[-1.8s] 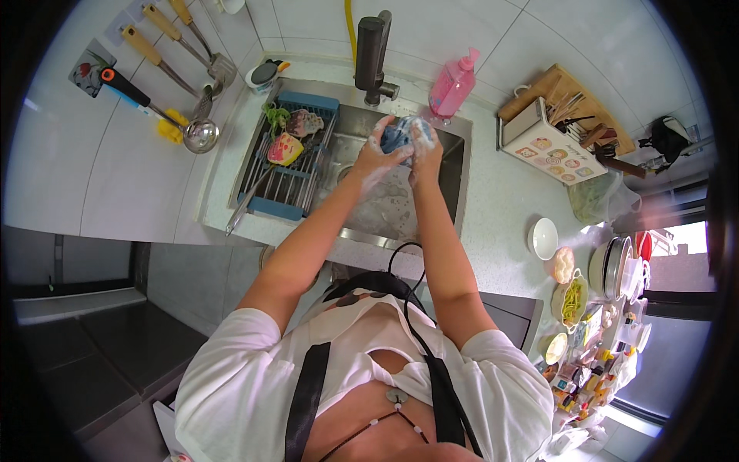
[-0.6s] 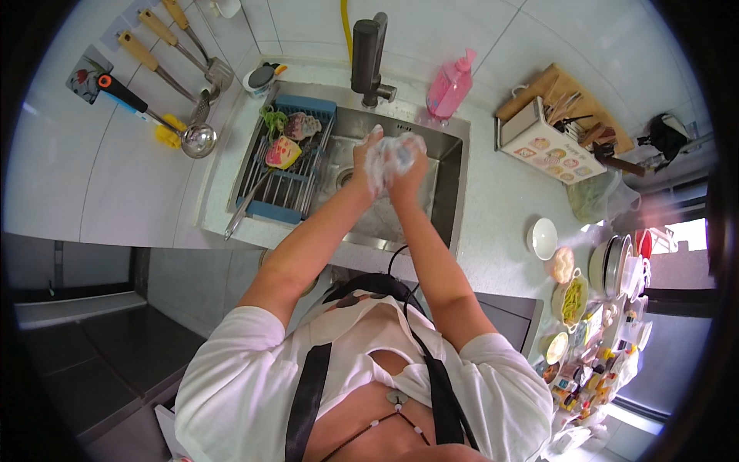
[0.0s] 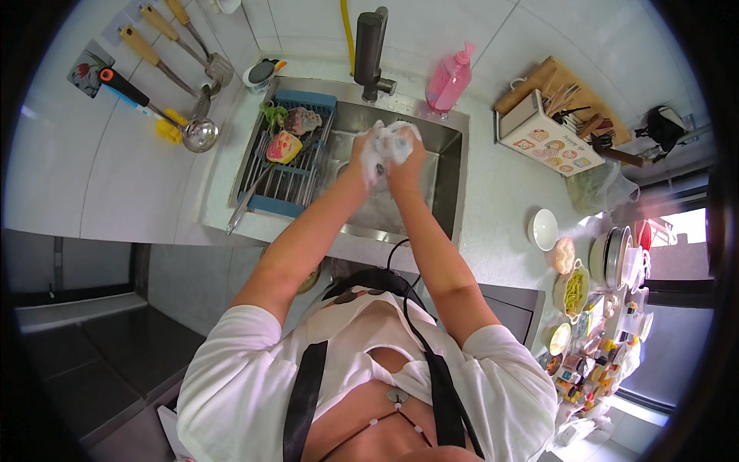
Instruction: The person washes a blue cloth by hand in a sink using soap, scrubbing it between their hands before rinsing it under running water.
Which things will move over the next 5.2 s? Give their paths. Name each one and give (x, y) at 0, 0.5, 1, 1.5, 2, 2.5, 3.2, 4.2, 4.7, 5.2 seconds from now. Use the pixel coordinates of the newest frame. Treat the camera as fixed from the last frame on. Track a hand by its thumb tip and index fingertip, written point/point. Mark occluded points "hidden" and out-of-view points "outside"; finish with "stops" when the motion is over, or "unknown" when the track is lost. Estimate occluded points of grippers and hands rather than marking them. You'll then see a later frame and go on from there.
blue cloth: (390, 148) (383, 146) (387, 146) (389, 146) (398, 144) (387, 143) (387, 131) (388, 127) (386, 143) (370, 147)
left hand: (378, 123)/(388, 128) (366, 121)/(387, 127) (372, 120)/(378, 114) (377, 125)/(381, 126) (385, 126)/(391, 132) (384, 124)/(392, 127) (385, 131)/(387, 135) (382, 144)/(379, 136) (340, 123)/(338, 119) (342, 131)/(348, 131)
right hand: (385, 137)/(394, 139) (395, 129)/(407, 119) (395, 149)/(398, 139) (389, 140)/(395, 136) (401, 128)/(406, 130) (383, 132)/(392, 133) (384, 116)/(394, 118) (401, 135)/(397, 139) (446, 142)/(446, 135) (405, 136)/(402, 134)

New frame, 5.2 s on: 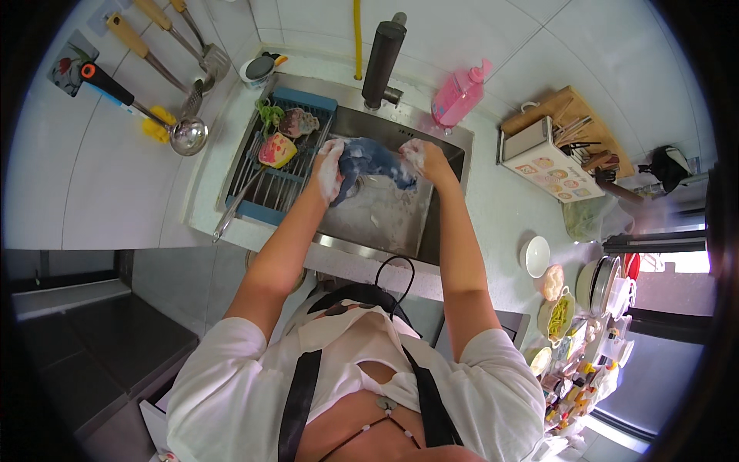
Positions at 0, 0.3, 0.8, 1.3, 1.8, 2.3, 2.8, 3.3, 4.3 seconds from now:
blue cloth: (369, 162) (356, 162) (367, 162) (350, 185) (340, 179) (340, 176) (356, 165) (369, 168) (368, 155)
left hand: (342, 141)/(349, 142) (351, 139)/(357, 139) (353, 135)/(358, 135) (339, 154)/(346, 155) (331, 158)/(335, 158) (334, 141)/(334, 142) (372, 129)/(370, 131) (378, 140)/(374, 137) (382, 126)/(377, 131)
right hand: (408, 152)/(404, 148) (404, 101)/(409, 101) (417, 111)/(420, 111) (363, 121)/(364, 126) (362, 112)/(362, 122) (367, 117)/(366, 129) (400, 165)/(394, 165) (409, 185)/(404, 182) (393, 191)/(399, 181)

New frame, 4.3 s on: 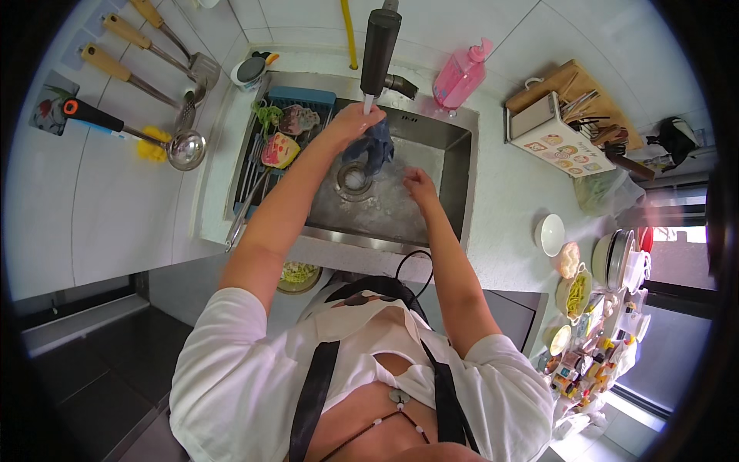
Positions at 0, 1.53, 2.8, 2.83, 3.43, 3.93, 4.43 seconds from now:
blue cloth: (373, 147) (368, 149) (352, 140) (351, 138) (368, 137) (368, 144) (363, 145)
dark faucet lever handle: (405, 87) (405, 87) (405, 87) (405, 87) (405, 87) (409, 89) (415, 73)
left hand: (384, 116)/(380, 121) (360, 134)/(371, 139) (356, 106)/(361, 99) (352, 105)/(357, 99) (346, 120)/(365, 123) (356, 122)/(359, 120) (355, 123)/(354, 120)
right hand: (402, 179)/(407, 168) (368, 137)/(375, 135) (362, 134)/(360, 123) (363, 132)/(361, 120) (392, 121)/(389, 111) (409, 98)/(414, 109) (419, 68)/(422, 80)

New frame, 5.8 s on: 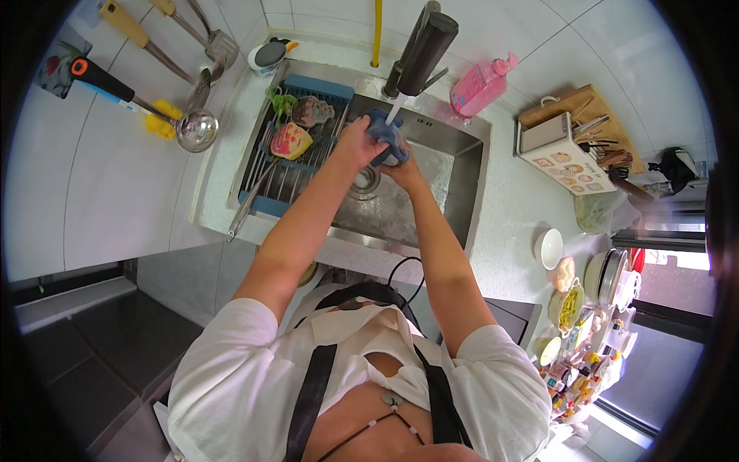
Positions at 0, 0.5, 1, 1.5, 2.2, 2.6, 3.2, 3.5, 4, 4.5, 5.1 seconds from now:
blue cloth: (387, 141) (372, 151) (381, 145) (375, 146) (378, 147) (379, 147) (385, 156) (378, 147) (384, 154) (379, 144) (389, 143)
left hand: (366, 116)/(380, 116) (350, 122)/(360, 124) (355, 136)/(368, 141) (364, 130)/(374, 133) (352, 121)/(361, 129) (364, 127)/(372, 133) (377, 140)/(381, 145) (358, 127)/(367, 129) (373, 140)/(379, 141) (373, 132)/(382, 137) (348, 101)/(356, 121)
right hand: (375, 168)/(393, 132) (387, 155)/(392, 141) (402, 138)/(411, 125) (374, 143)/(384, 136) (402, 129)/(395, 134) (382, 144)/(395, 129) (391, 124)/(396, 134) (392, 135)/(394, 137) (390, 132)/(395, 133) (387, 120)/(388, 120) (415, 127)/(412, 136)

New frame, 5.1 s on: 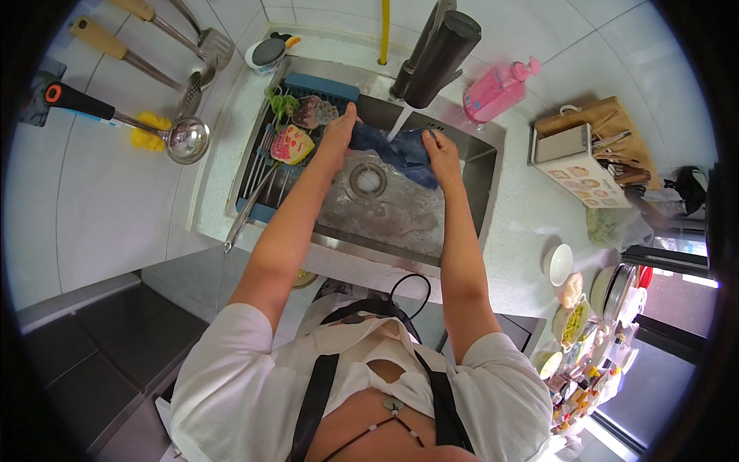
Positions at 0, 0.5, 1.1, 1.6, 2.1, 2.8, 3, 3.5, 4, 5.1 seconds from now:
blue cloth: (396, 150) (404, 163) (389, 161) (386, 161) (382, 149) (388, 148) (390, 140) (392, 146) (390, 146) (396, 137)
left hand: (352, 103)/(361, 125) (376, 139)/(378, 144) (362, 154)/(365, 137) (357, 139)/(375, 143) (362, 103)/(382, 109) (359, 134)/(379, 130) (360, 114)/(376, 112) (382, 118)/(390, 123) (351, 123)/(375, 128) (383, 108)/(393, 115)
right hand: (425, 133)/(421, 142) (430, 132)/(418, 122) (418, 161)/(426, 137) (413, 131)/(402, 132) (400, 151)/(385, 148) (416, 124)/(417, 118) (395, 139)/(420, 123) (387, 131)/(395, 129) (426, 119)/(420, 118) (392, 135)/(405, 122)

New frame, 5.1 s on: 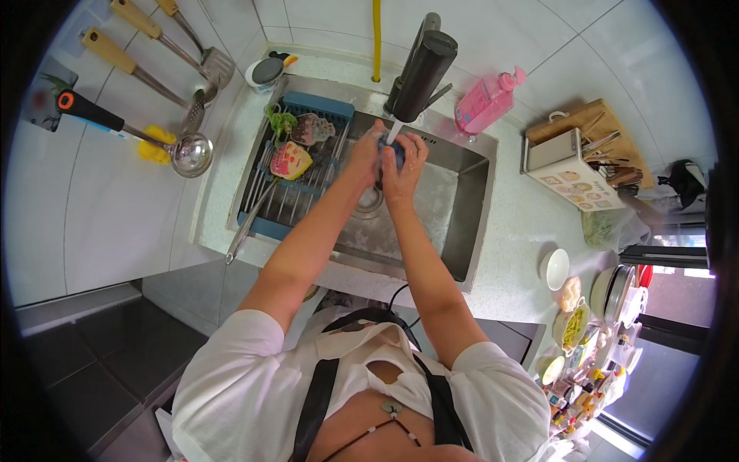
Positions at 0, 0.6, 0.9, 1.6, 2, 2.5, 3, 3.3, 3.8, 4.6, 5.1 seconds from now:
blue cloth: (390, 151) (392, 154) (402, 155) (393, 152) (385, 162) (404, 163) (392, 159) (383, 155) (382, 155) (391, 159) (394, 150)
left hand: (378, 124)/(387, 131) (359, 139)/(373, 147) (363, 138)/(383, 152) (358, 122)/(360, 121) (370, 112)/(379, 110) (366, 139)/(365, 136) (364, 130)/(376, 130) (371, 125)/(380, 134) (367, 120)/(381, 129) (358, 141)/(363, 143) (372, 125)/(380, 128)
right hand: (386, 149)/(398, 137) (432, 128)/(421, 130) (425, 130)/(411, 133) (434, 139)/(429, 136) (407, 148)/(387, 151) (408, 161)/(413, 152) (407, 146)/(414, 130) (383, 151)/(393, 144) (402, 136)/(399, 138) (400, 146)/(401, 141) (406, 144)/(414, 134)

